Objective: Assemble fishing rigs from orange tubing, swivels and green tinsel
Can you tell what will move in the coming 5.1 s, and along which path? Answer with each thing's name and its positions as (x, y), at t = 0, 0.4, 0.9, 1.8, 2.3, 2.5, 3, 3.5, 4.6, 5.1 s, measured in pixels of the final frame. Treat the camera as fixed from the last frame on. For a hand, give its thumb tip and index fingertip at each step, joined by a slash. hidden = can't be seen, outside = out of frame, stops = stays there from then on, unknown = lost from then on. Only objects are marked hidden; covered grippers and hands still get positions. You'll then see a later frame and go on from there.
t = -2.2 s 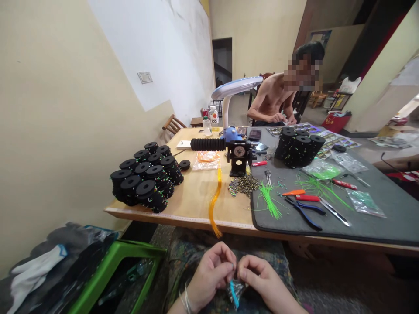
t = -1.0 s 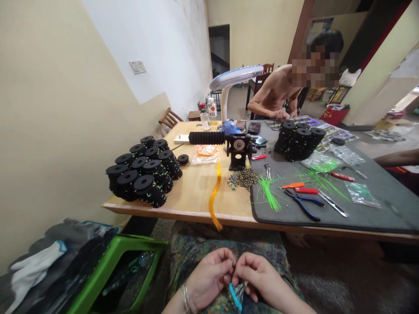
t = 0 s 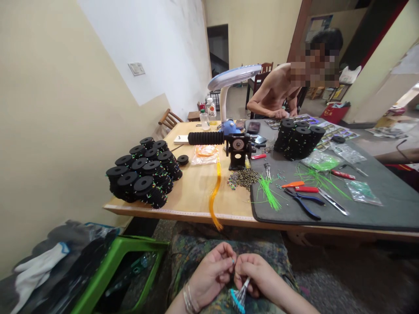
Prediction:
bunch of turquoise stopper beads on wire loops with a white stem: (240, 297) (241, 297) (241, 297) (242, 296) (240, 295) (239, 297) (240, 295) (237, 286) (233, 248) (227, 237)
left hand: (234, 262)/(230, 257) (236, 263)/(231, 259) (236, 263)/(232, 258) (237, 262)/(231, 257) (236, 261)/(230, 257) (236, 263)/(229, 258) (238, 263)/(231, 258) (236, 260)/(227, 257) (240, 261)/(238, 238) (231, 237)/(233, 231)
right hand: (240, 272)/(238, 278) (240, 271)/(238, 278) (241, 271)/(239, 279) (240, 268)/(241, 274) (236, 266)/(241, 275) (235, 272)/(240, 276) (235, 267)/(242, 273) (235, 272)/(241, 274) (241, 241)/(241, 244) (235, 239)/(234, 241)

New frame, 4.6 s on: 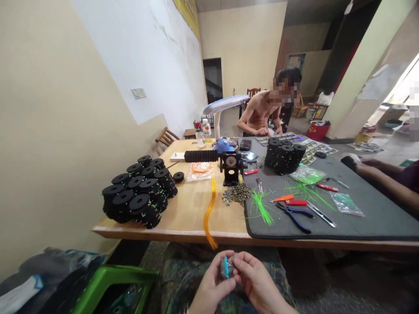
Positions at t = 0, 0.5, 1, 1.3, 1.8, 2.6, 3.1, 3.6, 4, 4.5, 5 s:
bunch of turquoise stopper beads on wire loops with a white stem: (227, 267) (221, 255) (221, 260) (224, 260) (223, 260) (221, 261) (222, 262) (223, 262) (222, 262) (221, 258) (213, 247)
left hand: (235, 281)/(232, 256) (224, 255)/(227, 250) (223, 261)/(226, 262) (229, 267)/(229, 266) (233, 264)/(230, 270) (229, 261)/(229, 264) (228, 262)/(230, 265) (231, 262)/(233, 264) (233, 264)/(231, 267) (229, 264)/(229, 271) (221, 251)/(222, 255)
right hand: (234, 258)/(235, 263) (229, 257)/(228, 260) (236, 252)/(233, 257) (232, 257)/(235, 265) (232, 262)/(236, 272) (230, 261)/(231, 264) (230, 260)/(233, 268) (230, 260)/(234, 267) (231, 259)/(235, 267) (236, 257)/(238, 264) (264, 220)/(260, 218)

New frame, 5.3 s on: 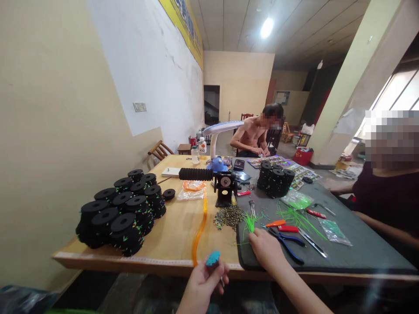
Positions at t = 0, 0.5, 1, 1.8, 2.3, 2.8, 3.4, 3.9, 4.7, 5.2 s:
bunch of turquoise stopper beads on wire loops with a white stem: (214, 262) (221, 235) (216, 238) (205, 245) (206, 246) (208, 245) (208, 246) (204, 250) (206, 227) (208, 216)
left hand: (226, 264)/(225, 268) (231, 236)/(229, 239) (225, 237)/(224, 239) (211, 245)/(210, 249) (214, 246)/(212, 252) (216, 245)/(213, 253) (217, 245)/(213, 253) (216, 246)/(213, 256) (215, 225)/(215, 227) (213, 212)/(213, 215)
right hand: (255, 238)/(253, 244) (241, 231)/(236, 229) (228, 228)/(226, 235) (215, 247)/(222, 255) (213, 249)/(221, 257) (217, 247)/(223, 254) (219, 249)/(224, 256) (218, 250)/(223, 258) (215, 244)/(219, 250) (216, 233)/(220, 238)

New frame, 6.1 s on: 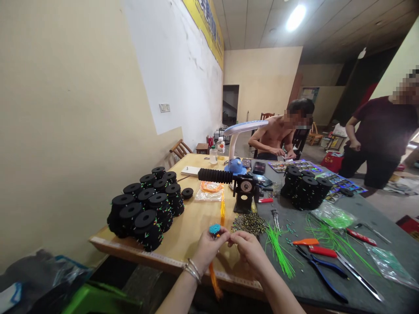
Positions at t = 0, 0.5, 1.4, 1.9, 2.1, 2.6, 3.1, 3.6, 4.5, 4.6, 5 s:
bunch of turquoise stopper beads on wire loops with a white stem: (215, 230) (216, 223) (213, 217) (212, 212) (212, 211) (214, 211) (216, 213) (218, 214) (218, 212) (217, 212) (221, 222)
left hand: (230, 232)/(228, 234) (229, 227)/(227, 230) (227, 219)/(223, 221) (226, 214)/(222, 218) (226, 212)/(222, 217) (228, 211)/(223, 217) unknown
right hand: (230, 234)/(230, 244) (231, 234)/(228, 240) (231, 232)/(229, 237) (235, 235)/(232, 239) (237, 235)/(234, 240) (238, 236)/(235, 241) (238, 231)/(234, 238) (237, 233)/(238, 241) (236, 236)/(235, 244) (236, 237)/(235, 244) (237, 235)/(233, 235)

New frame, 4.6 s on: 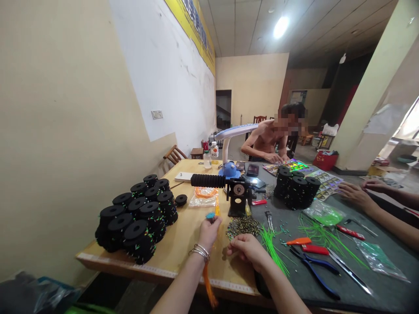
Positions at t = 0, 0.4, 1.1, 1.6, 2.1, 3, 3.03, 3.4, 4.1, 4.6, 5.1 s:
bunch of turquoise stopper beads on wire loops with a white stem: (211, 217) (214, 227) (207, 241) (201, 238) (199, 243) stops
left hand: (223, 217)/(218, 223) (228, 228)/(224, 234) (212, 247)/(208, 249) (204, 242)/(203, 236) (265, 238)/(267, 239) (281, 242)/(283, 244) (279, 240)/(281, 241) (245, 248)/(239, 251) (243, 252)/(239, 255) stops
right hand: (231, 242)/(230, 249) (230, 240)/(228, 240) (243, 253)/(248, 260) (248, 258)/(252, 265) (244, 264)/(249, 270) (245, 269)/(249, 274) (245, 269)/(249, 274) (245, 257)/(247, 265) (243, 256)/(245, 265) stops

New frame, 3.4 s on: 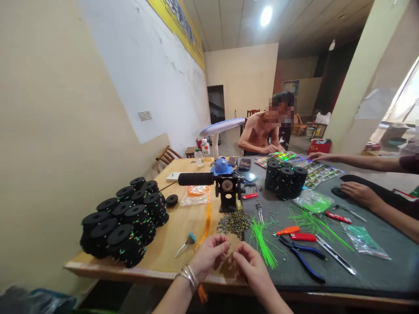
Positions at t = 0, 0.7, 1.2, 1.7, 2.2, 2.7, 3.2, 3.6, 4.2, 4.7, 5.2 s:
left hand: (232, 242)/(228, 245) (230, 246)/(227, 249) (232, 249)/(229, 252) (231, 248)/(229, 251) (226, 239)/(225, 244) (229, 248)/(233, 252) (233, 254)/(233, 256) (230, 251)/(227, 251) stops
right hand: (232, 251)/(236, 258) (230, 250)/(234, 258) (229, 249)/(234, 257) (230, 248)/(233, 255) (230, 247)/(230, 246) (233, 239)/(236, 245) (235, 240)/(238, 246) (232, 252)/(238, 258) stops

